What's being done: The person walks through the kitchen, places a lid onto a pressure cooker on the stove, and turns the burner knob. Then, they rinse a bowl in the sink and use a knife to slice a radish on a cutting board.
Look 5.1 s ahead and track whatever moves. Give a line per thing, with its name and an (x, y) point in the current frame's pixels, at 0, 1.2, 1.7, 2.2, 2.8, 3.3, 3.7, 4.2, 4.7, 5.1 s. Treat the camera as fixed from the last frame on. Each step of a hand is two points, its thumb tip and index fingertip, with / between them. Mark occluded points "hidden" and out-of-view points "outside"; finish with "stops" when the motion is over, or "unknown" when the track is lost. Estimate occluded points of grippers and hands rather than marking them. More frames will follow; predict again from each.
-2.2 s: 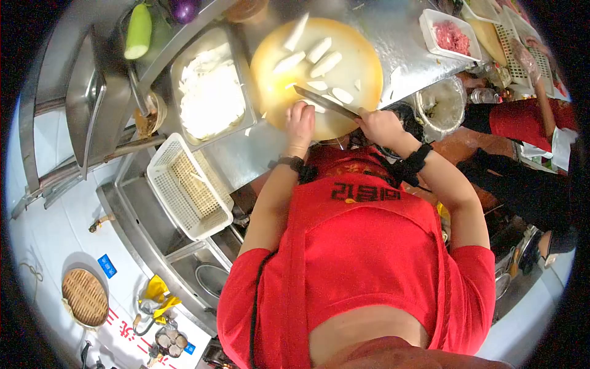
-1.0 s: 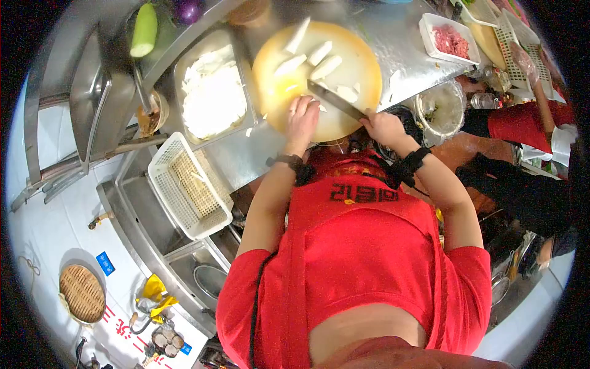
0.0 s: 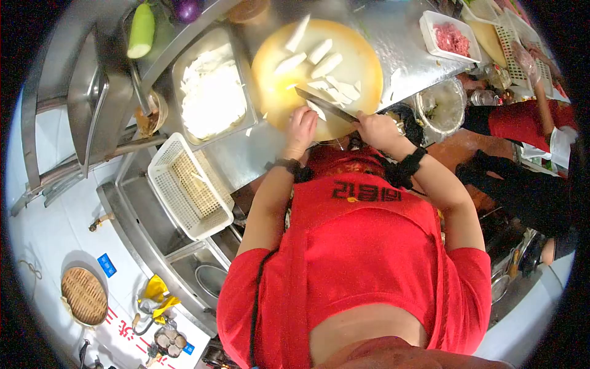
kitchen cleaver: (330, 105) (327, 109) (327, 110) (330, 112) (325, 111) (331, 114) (330, 115) (348, 90) (385, 87) (348, 77)
white radish piece: (316, 110) (317, 112) (320, 114) (320, 114) (319, 114) (318, 111) (319, 111) (325, 103) (346, 87) (311, 85)
left hand: (317, 117)/(314, 114) (317, 117)/(315, 115) (316, 118)/(315, 115) (317, 117)/(315, 115) (316, 116)/(315, 114) (317, 118)/(315, 115) (317, 117)/(315, 115) (318, 113)/(311, 104) (357, 96)/(340, 77) (325, 85)/(306, 73)
right hand: (355, 126)/(363, 122) (353, 128)/(360, 123) (355, 130)/(363, 126) (358, 134)/(366, 129) (352, 131)/(360, 125) (360, 136)/(369, 130) (357, 135)/(365, 130) (388, 116)/(391, 107) (425, 103)/(415, 90) (384, 88)/(371, 76)

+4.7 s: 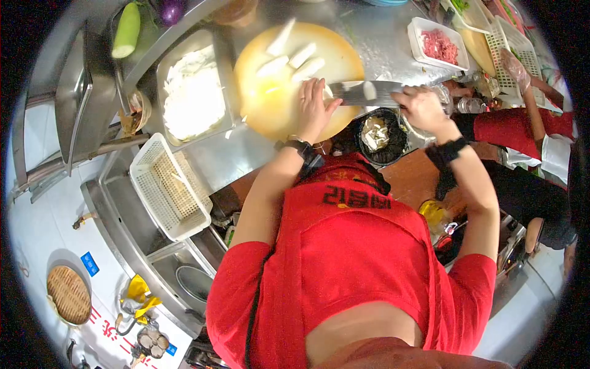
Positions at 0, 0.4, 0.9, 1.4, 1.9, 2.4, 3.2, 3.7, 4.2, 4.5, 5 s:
kitchen cleaver: (365, 93) (326, 83) (225, 78) (315, 118) (351, 113) (331, 109) (315, 112) (308, 110) (312, 114) (314, 118) (319, 120)
white radish piece: (326, 92) (289, 90) (190, 90) hidden hidden hidden hidden hidden hidden hidden hidden
white radish piece: (309, 68) (309, 68) (309, 68) (309, 68) (306, 71) (298, 113) (294, 113) (293, 114) (297, 114) (301, 118) (306, 117)
left hand: (337, 101)/(321, 81) (303, 90)/(285, 77) (219, 71)/(196, 61) (247, 73)/(241, 63) (302, 85)/(295, 74) (286, 119)/(288, 110) (290, 120)/(289, 116) (288, 122)/(289, 118) (290, 119)/(289, 114) (289, 102)/(286, 93) (315, 94)/(319, 79)
right hand: (406, 110)/(397, 97) (363, 94)/(350, 82) (251, 75)/(243, 71) (355, 135)/(347, 122) (378, 143)/(376, 134) (366, 133)/(367, 126) (358, 124)/(361, 118) (354, 120)/(354, 115) (352, 132)/(351, 126) stops

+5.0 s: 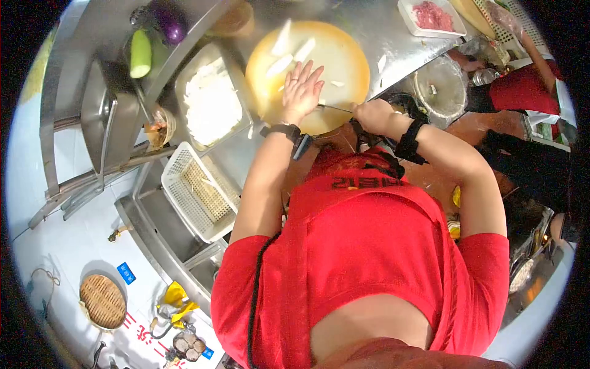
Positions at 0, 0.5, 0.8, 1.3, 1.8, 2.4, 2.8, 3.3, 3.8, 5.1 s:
kitchen cleaver: (330, 107) (327, 104) (330, 101) (341, 80) (338, 98) (328, 98) (320, 97) stops
left hand: (322, 83)/(323, 68) (279, 93)/(272, 86) (302, 104)/(291, 95) (310, 98)/(299, 90) (312, 112)/(312, 101) (311, 109)/(311, 102) (312, 109)/(311, 104) stops
right hand: (364, 117)/(360, 111) (361, 119)/(362, 110) (358, 118)/(358, 106) (372, 104)/(378, 100) (368, 115)/(372, 110) (360, 114)/(365, 108) (356, 112)/(359, 108) (351, 111)/(355, 107) (345, 111)/(349, 106) (350, 114)/(353, 109)

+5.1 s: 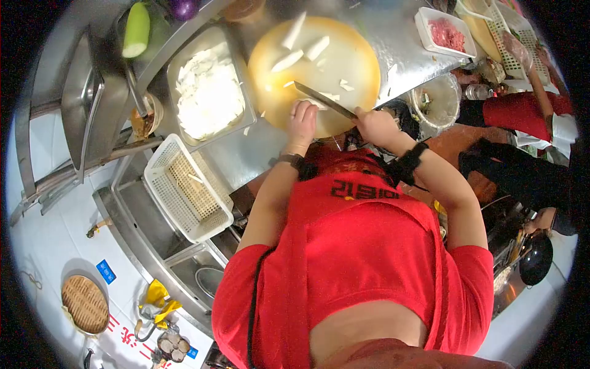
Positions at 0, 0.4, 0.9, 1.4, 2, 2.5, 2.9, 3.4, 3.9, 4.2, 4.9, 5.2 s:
kitchen cleaver: (325, 100) (334, 106) (318, 101) (334, 108) (318, 103) (333, 110) (319, 105) (338, 95) (324, 99) (327, 98) (324, 99) (321, 98)
right hand: (359, 122)/(361, 117) (365, 128)/(371, 120) (355, 125)/(357, 119) (368, 130)/(372, 122) (350, 125)/(355, 121) (365, 133)/(368, 123) (351, 127)/(353, 122) (367, 119)/(372, 115) (360, 118)/(361, 116) (362, 118)/(363, 115) (352, 115)/(359, 110) (353, 116)/(355, 111)

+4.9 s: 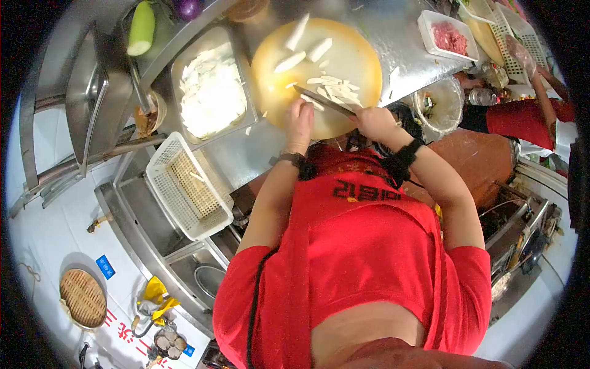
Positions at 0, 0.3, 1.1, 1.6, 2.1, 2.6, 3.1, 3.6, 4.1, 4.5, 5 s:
kitchen cleaver: (325, 101) (322, 100) (334, 101) (327, 102) (322, 103) (324, 102) (331, 106) (319, 103) (330, 109) (320, 106) (369, 83)
white radish piece: (313, 102) (313, 104) (320, 105) (318, 107) (319, 109) (319, 108) (319, 109) (317, 106) (318, 107) (319, 105) (332, 98)
left hand: (310, 109)/(310, 104) (310, 108)/(310, 104) (318, 114)/(318, 110) (317, 113)/(316, 109) (316, 113)/(316, 110) (317, 113)/(317, 109) (316, 113)/(316, 110) (317, 113)/(316, 109) (317, 113)/(316, 109) (316, 112)/(316, 109) (338, 111)/(319, 91)
right hand: (353, 117)/(360, 112) (354, 118)/(357, 113) (359, 122)/(365, 118) (360, 122)/(364, 119) (352, 123)/(358, 120) (352, 121)/(358, 118) (358, 127)/(366, 123) (352, 123)/(355, 118) (357, 131)/(366, 126) (348, 126)/(356, 123) (408, 109)/(409, 95)

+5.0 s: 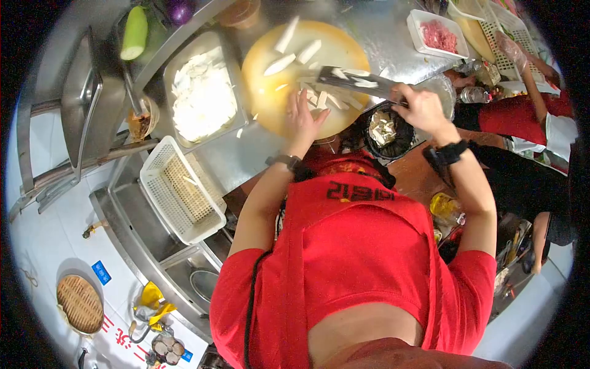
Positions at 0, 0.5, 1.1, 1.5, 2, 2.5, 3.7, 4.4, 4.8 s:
kitchen cleaver: (358, 82) (368, 90) (275, 64) (235, 76) (326, 104) (347, 97) (323, 104) (320, 104) (317, 104)
white radish piece: (322, 99) (339, 92) (244, 79) (197, 92) hidden hidden hidden hidden hidden
white radish piece: (279, 64) (279, 64) (279, 64) (279, 64) (279, 64) (294, 77) (305, 105) stops
left hand: (328, 112)/(308, 92) (343, 90)/(324, 73) (241, 71)/(226, 64) (229, 67)/(205, 57) (249, 58)/(246, 54) (286, 86)/(286, 73) (307, 113)/(308, 108) stops
right hand: (397, 107)/(398, 93) (398, 106)/(391, 93) (308, 73)/(295, 58) (261, 76)/(248, 65) (367, 126)/(363, 112) (371, 127)/(371, 116) (361, 122)/(362, 119) (356, 121)/(358, 119) (347, 121)/(354, 117)

